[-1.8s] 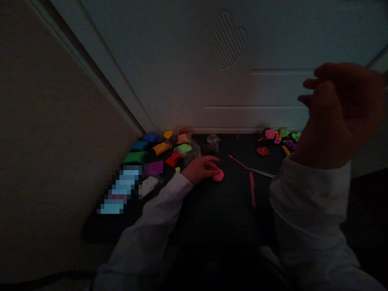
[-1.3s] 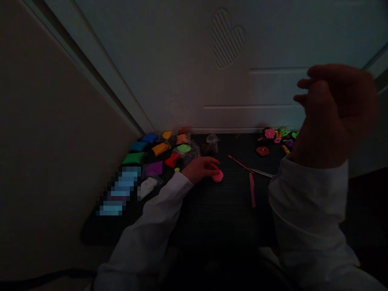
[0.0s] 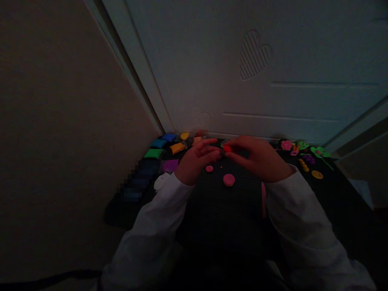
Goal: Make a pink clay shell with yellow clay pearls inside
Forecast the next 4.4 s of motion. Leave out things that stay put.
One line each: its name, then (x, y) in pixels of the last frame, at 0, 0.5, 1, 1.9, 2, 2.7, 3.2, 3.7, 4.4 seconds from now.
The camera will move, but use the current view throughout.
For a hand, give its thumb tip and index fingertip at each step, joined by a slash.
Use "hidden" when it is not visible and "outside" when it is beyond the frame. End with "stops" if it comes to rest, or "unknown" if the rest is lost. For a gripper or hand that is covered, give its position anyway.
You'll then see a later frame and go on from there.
small red clay lump: (227, 149) (255, 132) (259, 131) (252, 130) (249, 129) (241, 130) (248, 126) (265, 123) (245, 127)
pink clay shell with yellow pearls: (229, 180) (229, 180) (229, 180) (229, 180) (229, 180) (229, 180) (229, 180) (229, 180) (232, 151)
left hand: (219, 153)/(216, 141) (147, 157)/(146, 154) (151, 156)/(149, 152) (251, 131)/(251, 127) (248, 131)/(249, 125) (243, 133)/(242, 117) (240, 126)/(244, 115) (231, 178)/(228, 178) (229, 144)/(236, 147)
right hand: (228, 155)/(224, 150) (255, 139)/(252, 131) (258, 138)/(255, 128) (251, 138)/(249, 129) (248, 137)/(247, 127) (241, 139)/(239, 126) (248, 135)/(248, 124) (264, 132)/(265, 120) (244, 134)/(242, 125)

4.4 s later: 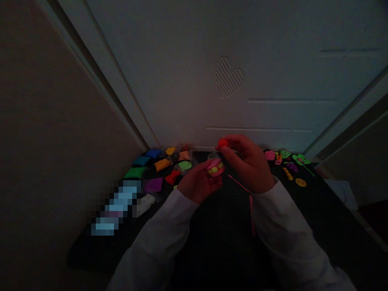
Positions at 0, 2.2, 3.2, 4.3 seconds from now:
small red clay lump: (223, 143) (249, 130) (222, 142) (247, 128)
pink clay shell with yellow pearls: (215, 167) (197, 149) (214, 145) (212, 145)
left hand: (211, 160)/(219, 163) (175, 145)/(194, 135) (200, 139)/(204, 132) (219, 149)/(208, 130)
right hand: (223, 151)/(221, 141) (249, 138)/(248, 130) (223, 148)/(220, 141) (248, 131)/(248, 128)

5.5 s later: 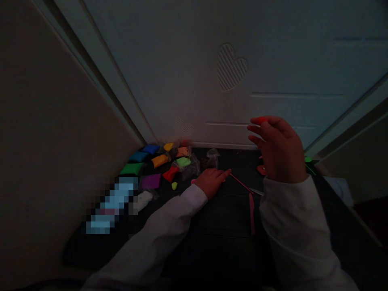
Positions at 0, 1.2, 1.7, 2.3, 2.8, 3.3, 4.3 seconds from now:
small red clay lump: (262, 120) (225, 146) (225, 148) (223, 147) (220, 140) (229, 140) (226, 143)
left hand: (224, 184)/(230, 172) (225, 144)/(230, 141) (226, 147)/(230, 144) (227, 151)/(230, 143) (223, 141)/(225, 141) (224, 138)/(230, 141) (227, 144)/(229, 144)
right hand: (261, 124)/(262, 120) (227, 153)/(224, 139) (227, 154)/(224, 142) (226, 155)/(222, 140) (237, 154)/(232, 140) (230, 149)/(229, 134) (229, 151)/(226, 138)

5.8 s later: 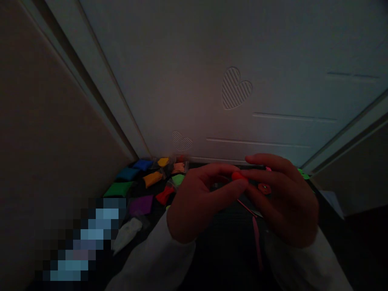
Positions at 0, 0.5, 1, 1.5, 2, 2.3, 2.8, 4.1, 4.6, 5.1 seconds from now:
small red clay lump: (238, 176) (246, 179) (247, 180) (249, 181) (254, 184) (253, 183) (251, 186) (249, 173) (243, 172) (239, 170)
left hand: (247, 182)/(247, 176) (242, 178)/(246, 176) (237, 169)/(250, 173) (242, 172)/(258, 186) (248, 179)/(263, 183) (246, 181)/(261, 182) (245, 180)/(260, 182) (237, 175)/(246, 168) (245, 174)/(245, 168) (235, 171)/(237, 167)
right hand: (246, 186)/(244, 175) (248, 186)/(249, 174) (249, 189)/(253, 176) (249, 188)/(251, 176) (247, 192)/(250, 174) (246, 192)/(249, 173) (243, 193)/(246, 176) (242, 180)/(247, 167) (241, 181)/(242, 167) (242, 180)/(241, 168)

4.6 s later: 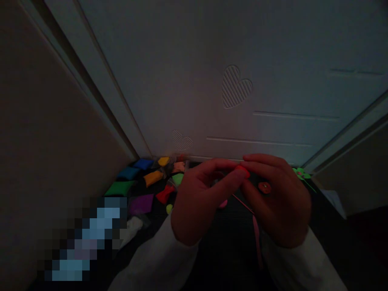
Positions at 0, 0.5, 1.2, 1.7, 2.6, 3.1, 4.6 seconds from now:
small red clay lump: (242, 171) (237, 169) (218, 163) (216, 170) (221, 162) (240, 171) (232, 170)
left hand: (243, 173)/(243, 167) (234, 169)/(236, 166) (212, 154)/(219, 152) (215, 157)/(219, 159) (217, 162)/(219, 154) (234, 174)/(236, 161) (233, 175)/(230, 165)
right hand: (240, 180)/(241, 166) (240, 179)/(239, 167) (279, 198)/(269, 185) (269, 242)/(253, 231) (250, 179)/(247, 159) (235, 187)/(239, 162) (235, 183)/(232, 168)

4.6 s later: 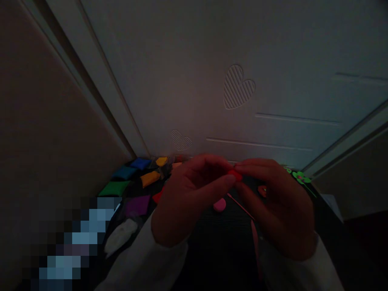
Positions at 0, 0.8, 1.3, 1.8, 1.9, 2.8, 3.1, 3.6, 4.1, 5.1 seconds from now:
small red clay lump: (235, 175) (236, 186) (337, 235) (252, 185) (253, 186) (262, 187) (262, 187) (261, 187) (274, 184) (242, 169)
left hand: (236, 181)/(232, 170) (236, 184)/(233, 181) (224, 171)/(224, 166) (176, 178)/(179, 165) (179, 197)/(180, 189) (179, 216)/(179, 207) (180, 215)/(180, 206) (185, 214)/(184, 203) (251, 179)/(256, 174) (240, 166)/(236, 157)
right hand: (237, 189)/(235, 173) (234, 191)/(232, 182) unknown

